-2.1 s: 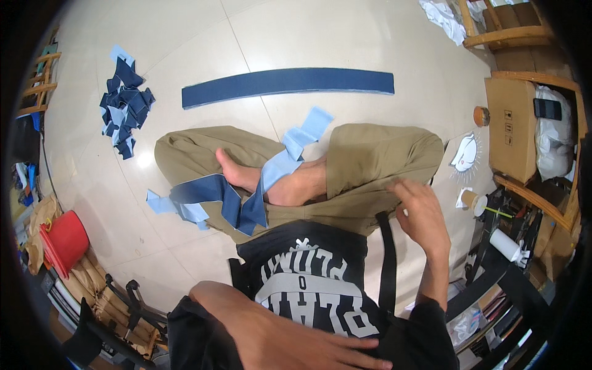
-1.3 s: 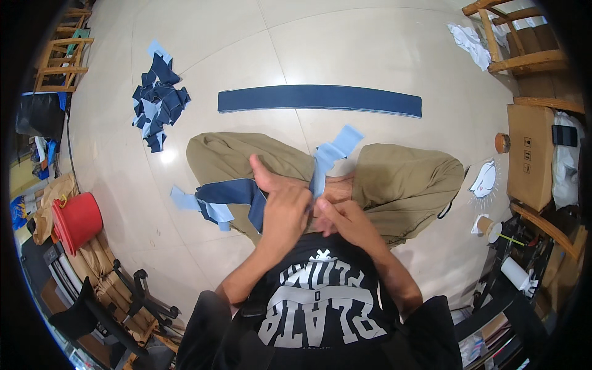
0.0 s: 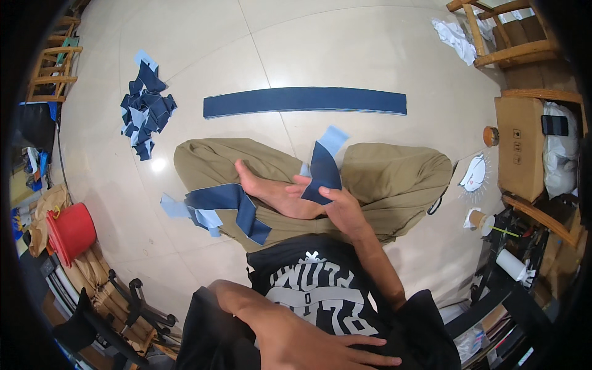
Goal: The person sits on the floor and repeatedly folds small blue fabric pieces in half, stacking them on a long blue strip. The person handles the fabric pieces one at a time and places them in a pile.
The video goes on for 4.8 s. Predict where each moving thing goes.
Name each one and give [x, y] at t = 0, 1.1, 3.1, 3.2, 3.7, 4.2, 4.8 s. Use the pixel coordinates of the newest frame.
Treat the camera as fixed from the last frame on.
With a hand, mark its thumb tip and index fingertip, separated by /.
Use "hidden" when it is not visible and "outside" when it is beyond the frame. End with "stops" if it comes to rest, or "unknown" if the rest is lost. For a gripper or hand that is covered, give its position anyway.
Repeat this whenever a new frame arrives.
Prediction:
blue fabric strip: [323, 173] [322, 169] [323, 137] [328, 108] [306, 101] stops
left hand: outside outside/[384, 368] [236, 153]/[231, 155] [223, 121]/[219, 122] [225, 112]/[218, 109] [210, 108]/[201, 103] [202, 111]/[195, 106]
right hand: [322, 189]/[297, 179] [309, 193]/[287, 183] [436, 130]/[422, 109] [433, 106]/[419, 91] [399, 100]/[400, 100] [401, 103]/[404, 99] [404, 103]/[409, 95]

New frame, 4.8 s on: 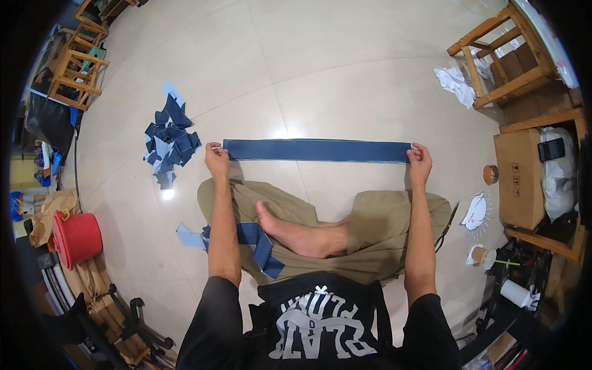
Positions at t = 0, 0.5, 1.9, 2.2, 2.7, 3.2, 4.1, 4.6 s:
blue fabric strip: [256, 237] [256, 237] [250, 241] [240, 245] [318, 240] [285, 274] [333, 219] [318, 151]
left hand: [225, 150]/[219, 145] [224, 153]/[218, 147] [238, 234]/[230, 229] [245, 235]/[234, 227] [295, 277]/[291, 266] [289, 267]/[297, 245] [257, 243]/[255, 238] [245, 153]/[240, 150]
right hand: [409, 151]/[413, 144] [409, 152]/[413, 146] [384, 157]/[383, 153] [281, 276]/[269, 264] [376, 183]/[353, 166] [412, 202]/[384, 224] [449, 173]/[439, 157] [401, 150]/[403, 149]

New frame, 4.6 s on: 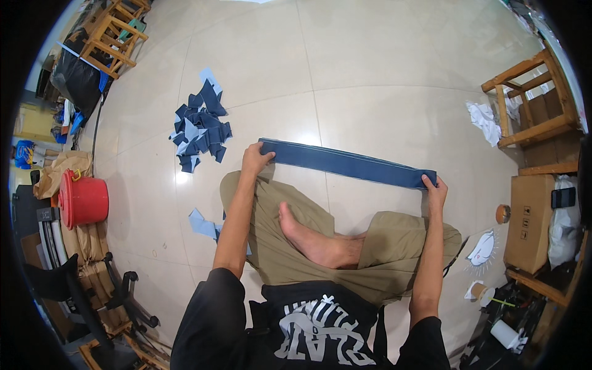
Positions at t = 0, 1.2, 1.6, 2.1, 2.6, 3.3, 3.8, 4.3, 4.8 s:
blue fabric strip: hidden hidden hidden [214, 155] [193, 150] [252, 258] [309, 225] [355, 242] [355, 163]
left hand: [274, 153]/[269, 149] [255, 148]/[249, 142] [247, 140]/[239, 134] [222, 156]/[213, 159] [199, 156]/[202, 155] [241, 288]/[239, 282] [307, 237]/[300, 213] [283, 272]/[283, 273] [274, 151]/[272, 151]
right hand: [424, 176]/[425, 176] [426, 180]/[431, 175] [439, 180]/[444, 176] [436, 179]/[439, 175] [400, 183]/[401, 179] [296, 210]/[247, 216] [330, 201]/[301, 182] [442, 198]/[436, 184] [438, 172]/[434, 173]

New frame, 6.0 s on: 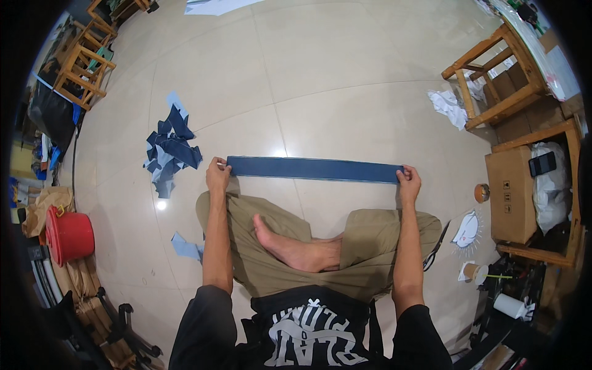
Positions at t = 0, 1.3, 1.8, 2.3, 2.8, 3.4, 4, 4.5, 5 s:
blue fabric strip: hidden [264, 242] [275, 239] [267, 245] [271, 248] [276, 253] [297, 249] [335, 203] [342, 192]
blue fabric strip: hidden [268, 305] [242, 277] [246, 261] [276, 259] stops
left hand: [230, 167]/[223, 163] [259, 314]/[262, 308] [244, 272]/[235, 268] [221, 229]/[235, 227] [236, 156]/[244, 162] [267, 252]/[257, 254] [282, 287]/[286, 272] [250, 216]/[253, 221] [361, 209]/[366, 227]
right hand: [398, 171]/[403, 167] [261, 209]/[238, 225] [272, 247]/[258, 236] [274, 303]/[290, 291] [268, 281]/[283, 278] [282, 276]/[298, 276] [330, 204]/[303, 201] [420, 171]/[412, 165] [400, 178]/[402, 167]

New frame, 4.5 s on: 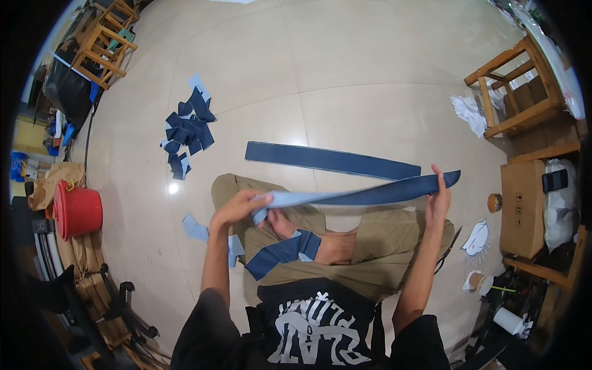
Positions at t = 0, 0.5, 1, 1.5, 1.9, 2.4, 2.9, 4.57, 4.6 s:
blue fabric strip: [356, 196] [363, 186] [373, 184] [339, 161] [335, 161] [336, 162] stops
blue fabric strip: [280, 253] [280, 253] [280, 253] [280, 253] [280, 253] [280, 253] [280, 253] [365, 241] [367, 234]
left hand: [270, 200]/[271, 206] [380, 206]/[382, 224] [296, 161]/[301, 150] [264, 147]/[261, 145] [257, 152]/[251, 144] [250, 152]/[244, 145] [235, 167]/[228, 164] [286, 267]/[289, 260] [281, 259]/[283, 251]
right hand: [441, 174]/[433, 167] [421, 179]/[423, 168] [451, 192]/[445, 181] [412, 166]/[415, 169] [414, 172]/[419, 167] [418, 175]/[423, 171] [432, 177]/[436, 174] [463, 197]/[454, 178] [467, 195]/[459, 176]

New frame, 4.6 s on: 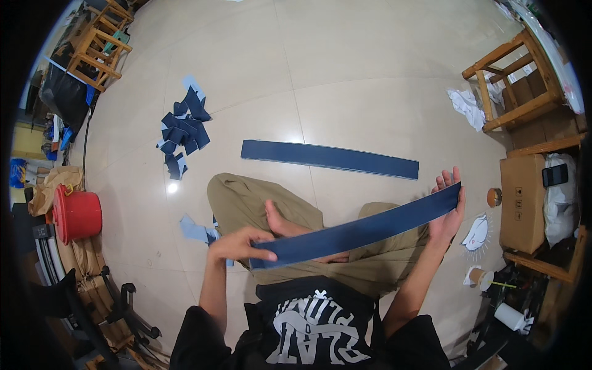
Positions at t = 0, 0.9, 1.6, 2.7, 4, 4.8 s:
blue fabric strip: [359, 232] [331, 158] stops
blue fabric strip: hidden hidden hidden [218, 245] [290, 242] [287, 239]
left hand: [275, 259]/[277, 251] [251, 150]/[244, 152] [247, 149]/[238, 151] [204, 239]/[197, 235] [219, 209]/[215, 204] [223, 211]/[218, 197]
right hand: [463, 188]/[454, 169] [411, 164]/[414, 162] [412, 168]/[415, 170] [405, 166]/[406, 165] [320, 236]/[316, 234] [355, 273]/[351, 258]

